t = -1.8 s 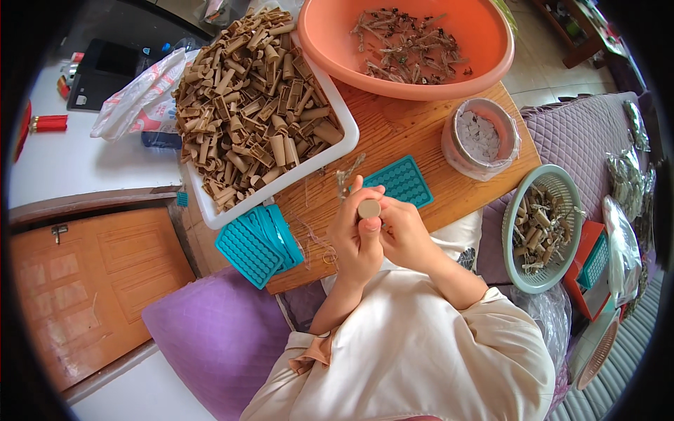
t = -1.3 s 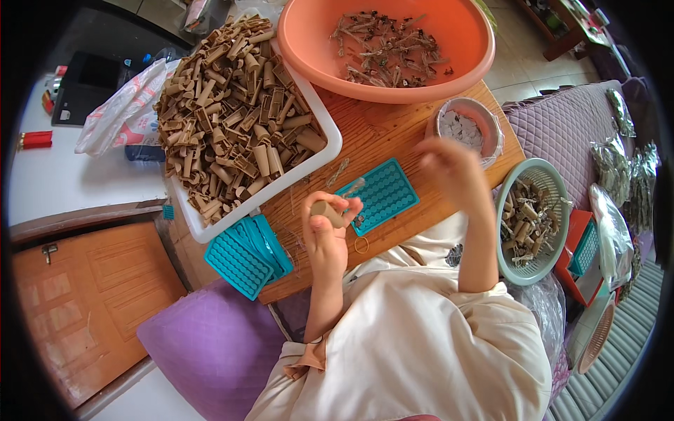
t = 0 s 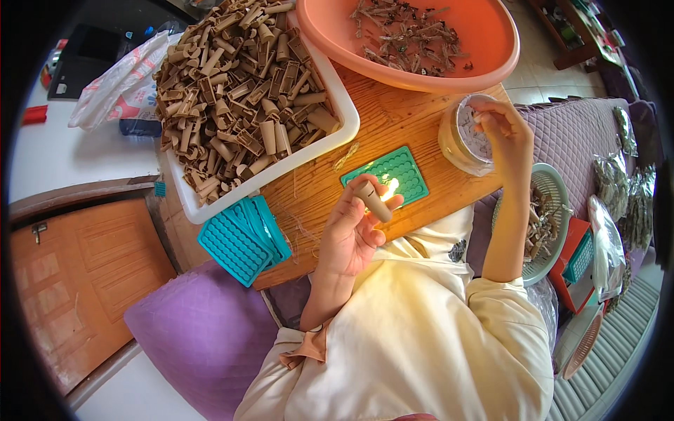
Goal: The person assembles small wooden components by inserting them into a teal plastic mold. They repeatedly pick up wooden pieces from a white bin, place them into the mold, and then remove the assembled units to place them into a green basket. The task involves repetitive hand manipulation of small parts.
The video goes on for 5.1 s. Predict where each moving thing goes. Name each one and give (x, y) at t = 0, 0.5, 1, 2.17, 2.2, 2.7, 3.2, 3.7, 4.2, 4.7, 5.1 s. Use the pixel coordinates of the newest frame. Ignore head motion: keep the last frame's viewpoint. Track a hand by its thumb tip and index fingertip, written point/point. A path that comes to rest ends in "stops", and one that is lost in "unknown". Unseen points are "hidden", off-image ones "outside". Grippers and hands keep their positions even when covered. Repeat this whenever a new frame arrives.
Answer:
cork-shaped light with wire bundle: (373, 201) (380, 204) (383, 210) (384, 203) (384, 200) (399, 224) (539, 187) hidden hidden hidden hidden
brown half shell casing: hidden hidden hidden hidden hidden hidden hidden hidden (256, 181) (296, 222) (321, 222)
LED module with silver wire bundle: (347, 156) (347, 156) (347, 156) (347, 156) (347, 156) (347, 156) (347, 156) (347, 156) (338, 171) (326, 192) (345, 204)
left hand: (355, 196)/(369, 177) (356, 191)/(384, 182) (366, 190)/(392, 185) (378, 189)/(389, 176) (378, 190)/(387, 173) (403, 236)/(403, 249) (292, 134)/(281, 117) (286, 79)/(276, 78) (241, 168)/(232, 151) (292, 205)/(291, 187) (354, 207)/(341, 194)
right hand: (483, 117)/(481, 111) (392, 189)/(393, 181) (401, 194)/(401, 189) (394, 181)/(392, 171) (393, 177)/(393, 168) (426, 211)/(380, 214) (530, 186)/(534, 188) (404, 176)/(404, 162) (327, 164)/(320, 152) (336, 191)/(334, 182) (360, 205)/(356, 198)

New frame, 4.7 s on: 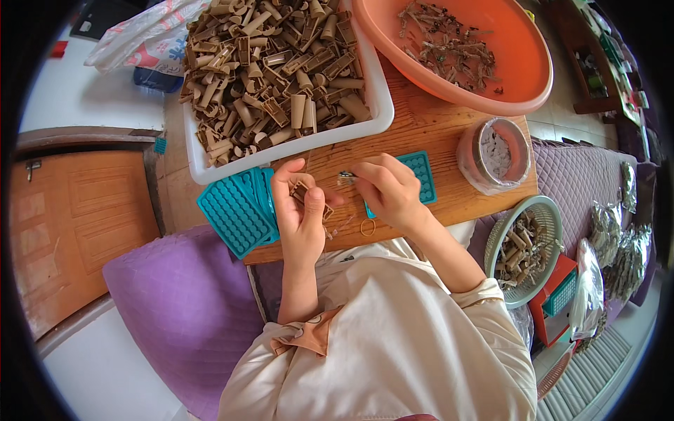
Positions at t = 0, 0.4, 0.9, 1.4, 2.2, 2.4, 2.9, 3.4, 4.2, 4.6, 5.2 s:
brown half shell casing: (312, 201) (337, 205) (341, 210) (345, 199) (363, 204) (364, 203) (355, 186) (353, 181) (358, 184) (356, 184) (369, 187)
LED module with silver wire bundle: (347, 177) (365, 192) (375, 201) (381, 198) (382, 210) (376, 208) (363, 190) (361, 185) (365, 186) (362, 187) (373, 189)
left hand: (313, 183)/(313, 164) (374, 197)/(362, 182) (378, 215)/(366, 192) (335, 187)/(345, 166) (375, 226)/(363, 180) (374, 225)/(363, 182) (352, 185)/(352, 164) (346, 175)/(345, 157) (352, 186)/(349, 162) (341, 178)/(351, 160) (374, 192)/(370, 170)
right hand: (355, 178)/(357, 168) (378, 196)/(378, 188) (382, 211)/(383, 196) (385, 210)/(391, 195) (385, 221)/(390, 213) (380, 218)/(384, 212) (379, 199)/(378, 185) (381, 191)/(384, 171) (383, 193)/(380, 169) (378, 204)/(372, 171) (376, 195)/(375, 171)

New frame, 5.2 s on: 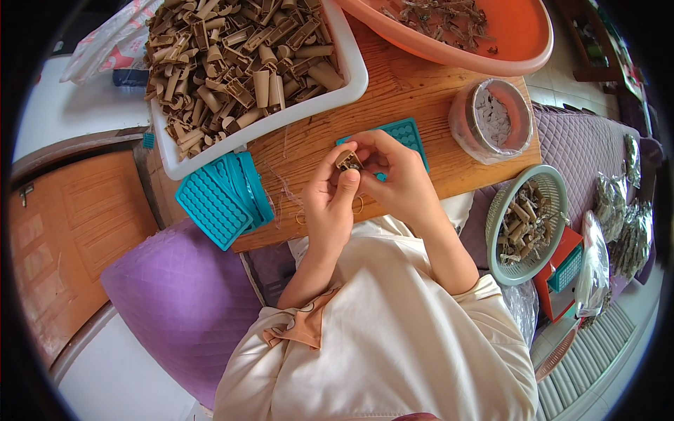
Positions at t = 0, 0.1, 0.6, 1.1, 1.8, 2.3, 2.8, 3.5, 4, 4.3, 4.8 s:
teal button battery tray: (394, 142) (394, 142) (394, 142) (394, 142) (394, 142) (394, 142) (377, 148) (382, 142) stops
brown half shell casing: (349, 163) (342, 159) (313, 179) (334, 186) (331, 194) (334, 196) (330, 194) (363, 188) (369, 186) (356, 181) (345, 178)
LED module with silver wire bundle: (351, 165) (345, 160) (314, 179) hidden hidden hidden hidden hidden hidden hidden hidden
left hand: (354, 168)/(349, 144) (350, 165)/(343, 141) (310, 170)/(312, 153) (334, 183)/(338, 168) (333, 191)/(339, 174) (333, 187)/(342, 177) (328, 187)/(337, 173) (366, 187)/(369, 168) (370, 192)/(369, 172) (364, 188)/(368, 175) (343, 163)/(350, 149)
right hand: (357, 172)/(354, 145) (351, 170)/(349, 146) (366, 179)/(360, 164) (346, 187)/(341, 179) (363, 186)/(361, 177) (364, 177)/(367, 162) (371, 177)/(364, 167) (372, 182)/(372, 176) (379, 189)/(369, 170) (371, 180)/(356, 156) (318, 11)/(314, 5)

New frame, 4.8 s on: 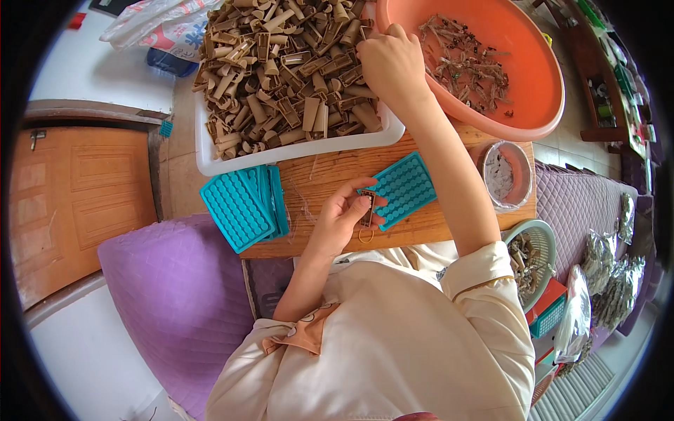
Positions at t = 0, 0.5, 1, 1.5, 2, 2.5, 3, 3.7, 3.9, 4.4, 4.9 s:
brown half shell casing: (365, 208) (365, 184) (376, 193) (379, 217) (384, 205) (402, 201) (405, 215) (398, 220) (396, 219) (396, 217) (399, 210)
LED module with silver wire bundle: hidden (367, 188) hidden hidden hidden hidden (400, 262) (384, 257) (385, 258) (397, 260) (416, 198)
brown half shell cover: hidden (413, 154) (392, 194) (388, 218) (390, 206) (408, 202) (409, 215) (400, 220) (399, 219) (399, 217) (401, 210)
left hand: (367, 195)/(374, 184) (353, 180)/(357, 157) (383, 206)/(378, 174) (392, 227)/(390, 195) (385, 208)/(395, 184) (405, 209)/(411, 188) (392, 197)/(417, 194) (393, 205)/(409, 205) (388, 202)/(408, 210) (384, 201)/(406, 205) (389, 216)/(398, 192)
right hand: (369, 54)/(367, 48) (411, 170)/(414, 151) (389, 209)/(395, 190) (380, 231)/(387, 212) (433, 211)/(437, 194) (491, 162)/(494, 156) (438, 196)/(440, 192) (413, 211)/(415, 209) (411, 208)/(412, 204) (411, 199)/(408, 197) (436, 228)/(414, 233)

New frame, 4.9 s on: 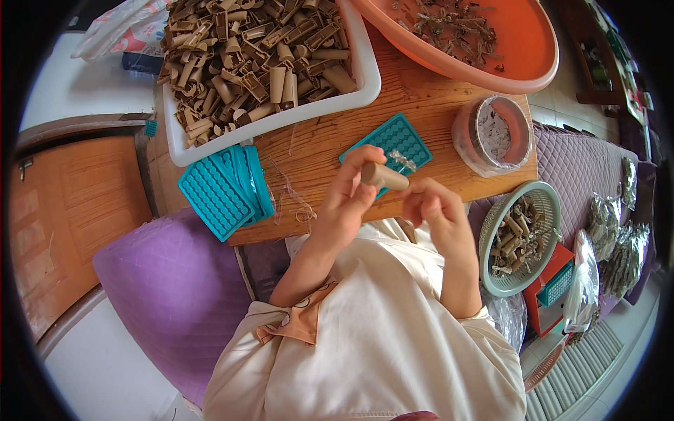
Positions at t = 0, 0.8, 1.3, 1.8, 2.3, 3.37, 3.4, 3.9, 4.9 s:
brown half shell casing: (383, 177) (408, 216) (419, 207) (437, 208) hidden hidden hidden hidden hidden
LED module with silver wire bundle: (401, 161) (418, 167) (423, 148) (479, 166) hidden hidden hidden hidden hidden
brown half shell cover: (385, 177) (411, 217) (422, 208) (441, 208) hidden hidden hidden hidden hidden
brown half shell casing: hidden hidden hidden hidden hidden hidden hidden (290, 34) (351, 140)
LED module with silver wire bundle: hidden hidden hidden hidden hidden hidden hidden outside (363, 148)
left hand: (371, 184)/(380, 156) (423, 245)/(371, 217) (438, 239)/(375, 215) (412, 250)/(393, 169) (436, 231)/(426, 159) (321, 26)/(315, 27) (317, 25)/(312, 27) (296, 32)/(288, 18) (358, 164)/(357, 110)
right hand: (428, 194)/(405, 201) (436, 210)/(400, 207) (451, 200)/(408, 192) (466, 232)/(429, 201) (549, 192)/(540, 187) (444, 29)/(437, 28) (445, 28)/(438, 27) outside (372, 155)/(377, 145)

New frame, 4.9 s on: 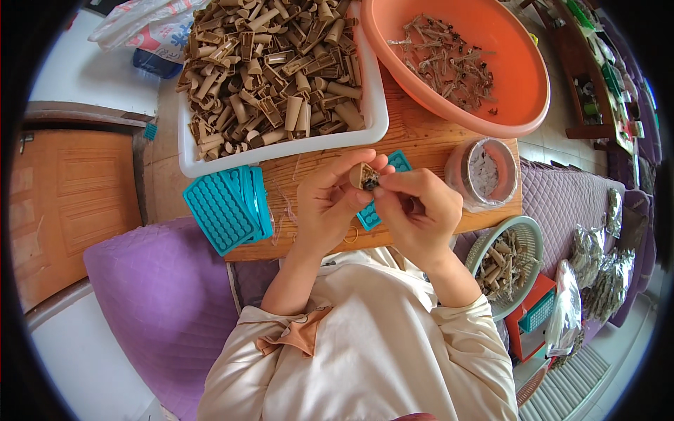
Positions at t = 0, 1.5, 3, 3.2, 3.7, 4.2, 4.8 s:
brown half shell casing: (362, 176) (360, 187) (326, 206) (332, 210) (322, 210) (336, 215) (346, 215)
LED module with silver wire bundle: (372, 183) (365, 191) (326, 205) (332, 209) (322, 204) hidden hidden
left hand: (368, 197)/(369, 149) (353, 184)/(356, 165) (327, 206)/(325, 184) (334, 210)/(334, 190) (323, 206)/(328, 192) (339, 214)/(344, 199) (349, 218)/(354, 205)
right hand: (379, 190)/(385, 182) (380, 203)/(383, 182) (360, 205)/(357, 194) (352, 208)/(352, 198) (357, 202)/(356, 191) (346, 213)/(346, 207) (356, 217)/(353, 212)

